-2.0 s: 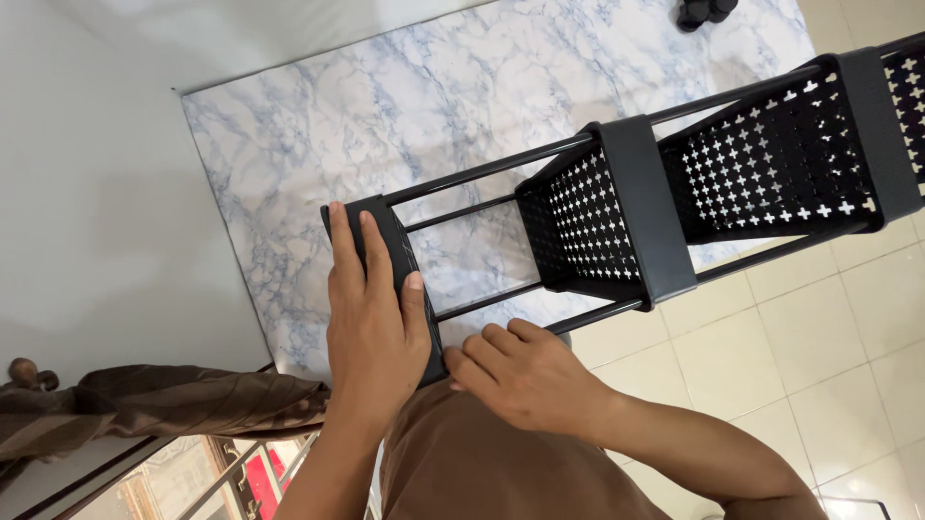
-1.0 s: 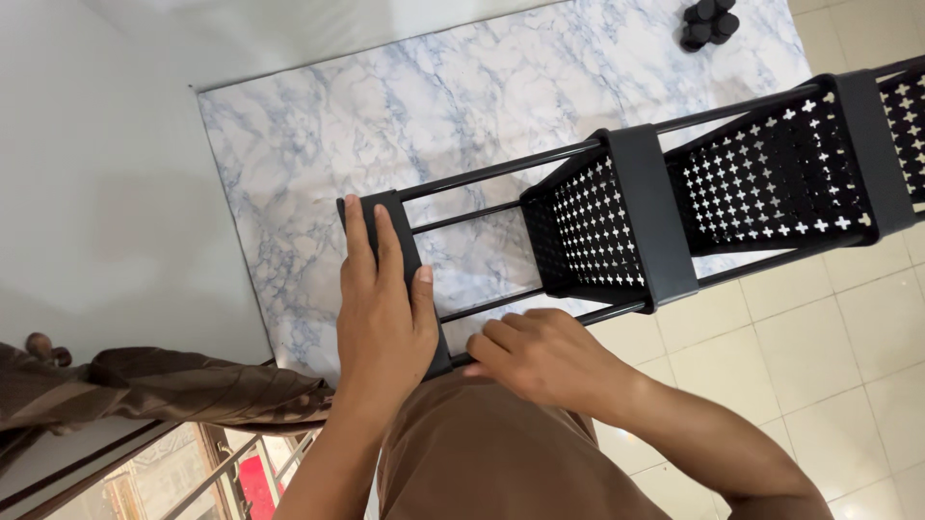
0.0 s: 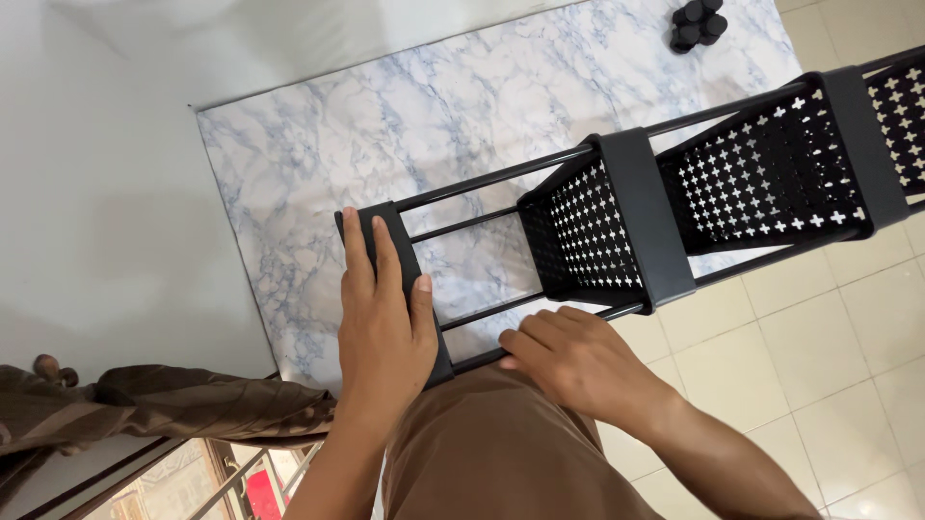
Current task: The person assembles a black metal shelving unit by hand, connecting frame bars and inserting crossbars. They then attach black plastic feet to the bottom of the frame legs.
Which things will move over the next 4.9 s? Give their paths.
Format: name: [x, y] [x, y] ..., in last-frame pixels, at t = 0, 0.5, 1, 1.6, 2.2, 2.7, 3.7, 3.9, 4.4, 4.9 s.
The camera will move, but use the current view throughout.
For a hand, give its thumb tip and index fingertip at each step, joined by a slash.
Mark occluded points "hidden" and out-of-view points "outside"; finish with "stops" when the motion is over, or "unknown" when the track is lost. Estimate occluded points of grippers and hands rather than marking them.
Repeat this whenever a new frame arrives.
right hand: [502, 366]/[512, 345] [505, 357]/[530, 356] [524, 355]/[549, 337] [543, 311]/[575, 334] [525, 341]/[547, 335] [458, 380]/[459, 350] [456, 385]/[473, 369] [474, 360]/[489, 336] [486, 361]/[513, 358] [486, 365]/[503, 330]

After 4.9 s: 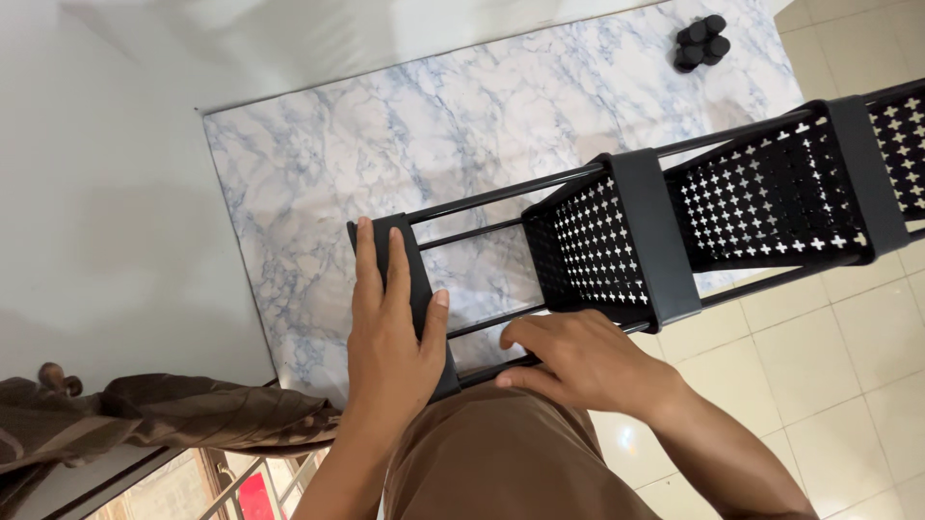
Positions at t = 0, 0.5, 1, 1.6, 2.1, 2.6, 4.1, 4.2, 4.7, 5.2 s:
black shelving unit with perforated baskets: [645, 240] [643, 236] [640, 240] [642, 238] [643, 242] [640, 239] [621, 258] [613, 260] [595, 263] [592, 262]
left hand: [441, 293]/[394, 230] [445, 293]/[394, 231] [442, 293]/[392, 229] [441, 294]/[396, 230] [439, 294]/[399, 233] [438, 294]/[400, 234] [404, 321]/[363, 265] [408, 282]/[389, 236] [442, 275]/[458, 249] [449, 278]/[471, 254]
right hand: [498, 383]/[515, 348] [541, 363]/[576, 351] [539, 364]/[551, 335] [546, 361]/[567, 349] [538, 361]/[577, 359] [528, 349]/[559, 337] [469, 297]/[477, 283] [468, 313]/[481, 296] [467, 333]/[486, 314] [465, 337]/[486, 316]

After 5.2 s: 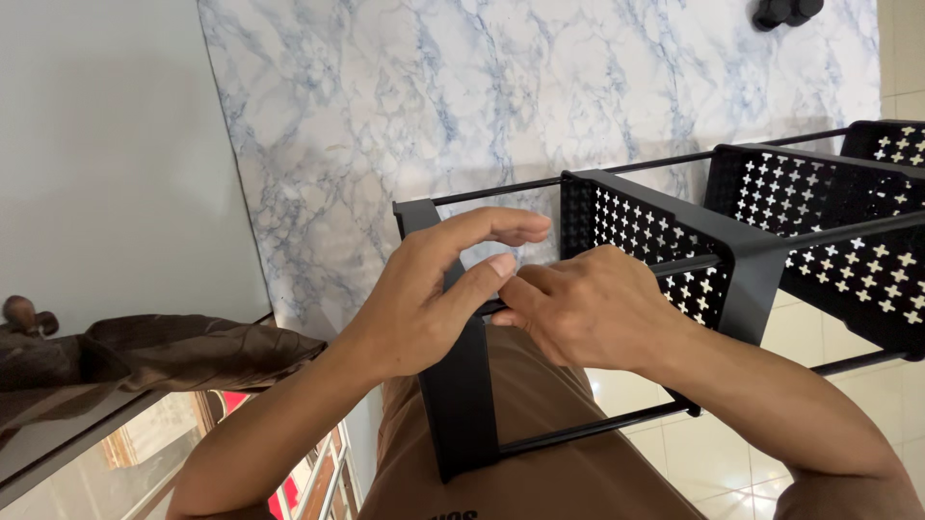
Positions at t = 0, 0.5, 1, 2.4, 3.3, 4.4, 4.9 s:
black shelving unit with perforated baskets: [699, 277] [703, 279] [732, 276] [761, 248] [763, 262] [779, 260] [779, 261]
left hand: [506, 260]/[536, 226] [491, 256]/[532, 224] [487, 236]/[510, 207] [468, 244]/[507, 209] [467, 252]/[502, 215] [474, 244]/[505, 211] [477, 245]/[509, 211]
right hand: [499, 317]/[529, 296] [496, 316]/[532, 304] [516, 312]/[527, 276] [559, 270]/[584, 249] [590, 274]/[611, 253] [640, 257]/[647, 230] [629, 219]/[664, 244]

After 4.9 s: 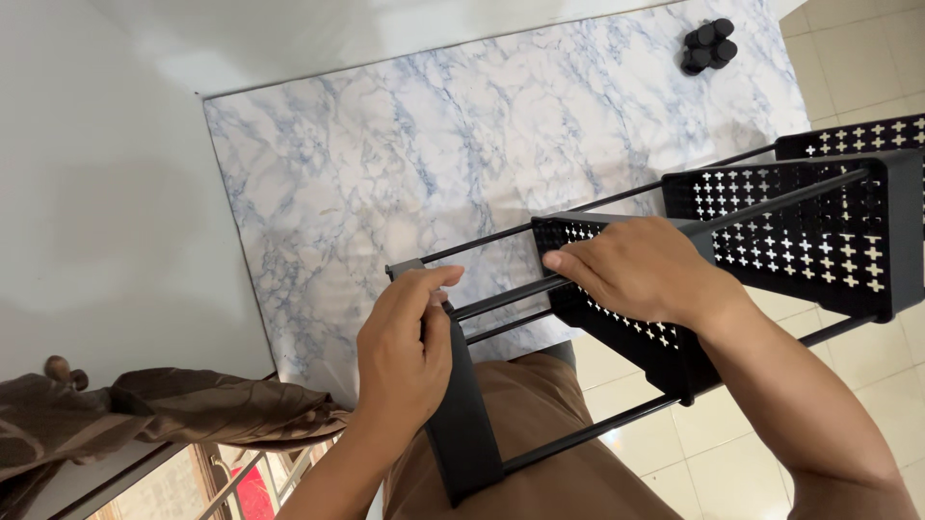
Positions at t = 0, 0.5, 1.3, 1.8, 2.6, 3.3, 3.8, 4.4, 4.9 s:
black shelving unit with perforated baskets: [665, 272] [658, 272] [656, 278] [648, 272] [644, 263] [653, 259] stops
left hand: [432, 303]/[452, 270] [427, 304]/[451, 264] [442, 301]/[455, 268] [449, 298]/[451, 265] [446, 292]/[445, 260] stops
right hand: [553, 263]/[589, 280] [484, 330]/[487, 303] [459, 331]/[474, 340] [492, 319]/[498, 294] [492, 293]/[513, 285] [535, 272]/[565, 279] [534, 265]/[551, 257] [559, 261]/[582, 255] [533, 288]/[546, 262]

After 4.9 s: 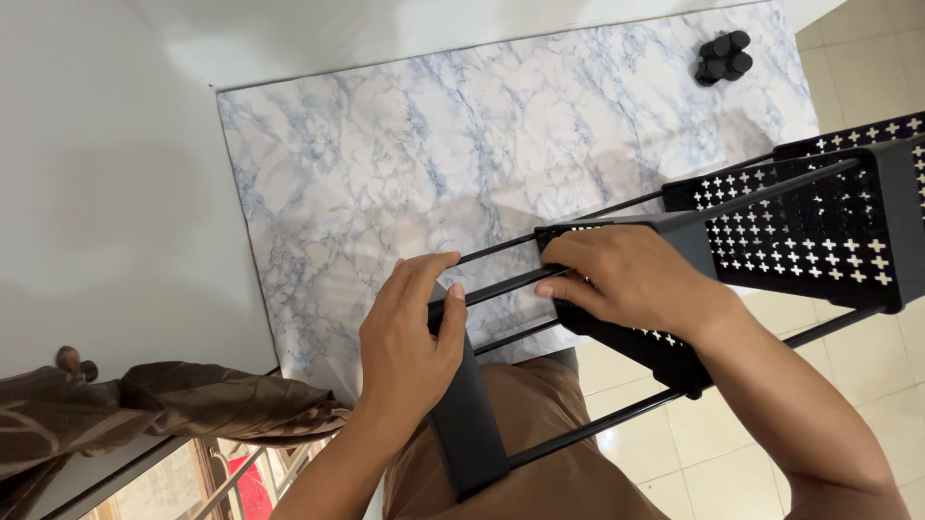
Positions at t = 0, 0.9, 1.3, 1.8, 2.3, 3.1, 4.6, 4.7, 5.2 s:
left hand: [455, 286]/[453, 258] [465, 290]/[462, 259] [467, 291]/[466, 260] [468, 289]/[464, 257] [466, 289]/[466, 259] [467, 285]/[466, 256] [469, 289]/[475, 260] stops
right hand: [541, 292]/[555, 266] [504, 309]/[520, 290] [496, 303]/[531, 300] [481, 308]/[526, 293] [505, 304]/[531, 292] [548, 283]/[567, 264] [483, 313]/[495, 303] [481, 311]/[494, 301] [494, 313]/[504, 294]

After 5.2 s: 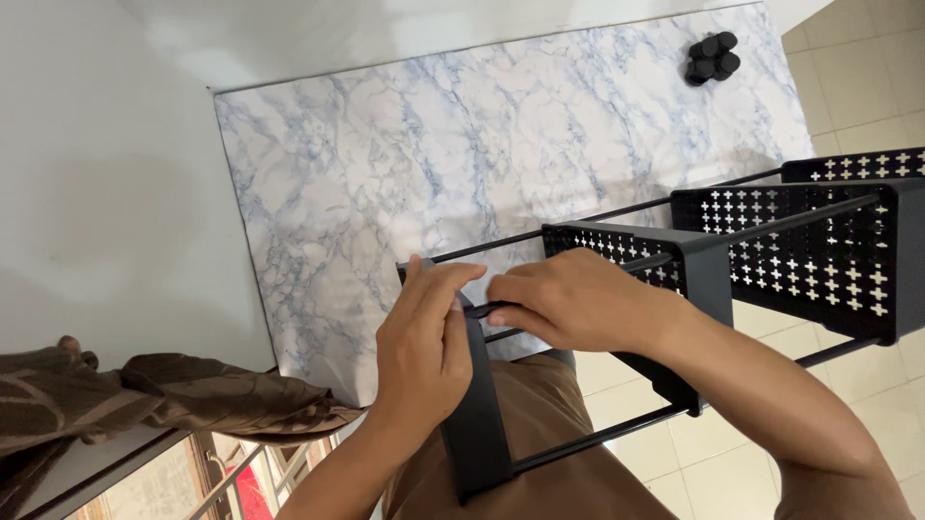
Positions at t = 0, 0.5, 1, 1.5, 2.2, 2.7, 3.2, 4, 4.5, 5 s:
left hand: [449, 302]/[476, 268] [462, 301]/[476, 270] [463, 302]/[477, 272] [464, 306]/[478, 275] [461, 297]/[478, 270] [467, 303]/[476, 272] [470, 304]/[478, 273] [468, 294]/[465, 262] [439, 261]/[433, 236] [450, 425]/[366, 362]
right hand: [495, 323]/[504, 303] [509, 301]/[546, 309] [582, 298]/[587, 282] [584, 278]/[613, 288] [485, 328]/[498, 315] [510, 326]/[522, 306] [554, 297]/[576, 296] [625, 294]/[626, 260] [658, 328]/[670, 299] [673, 330]/[703, 281]

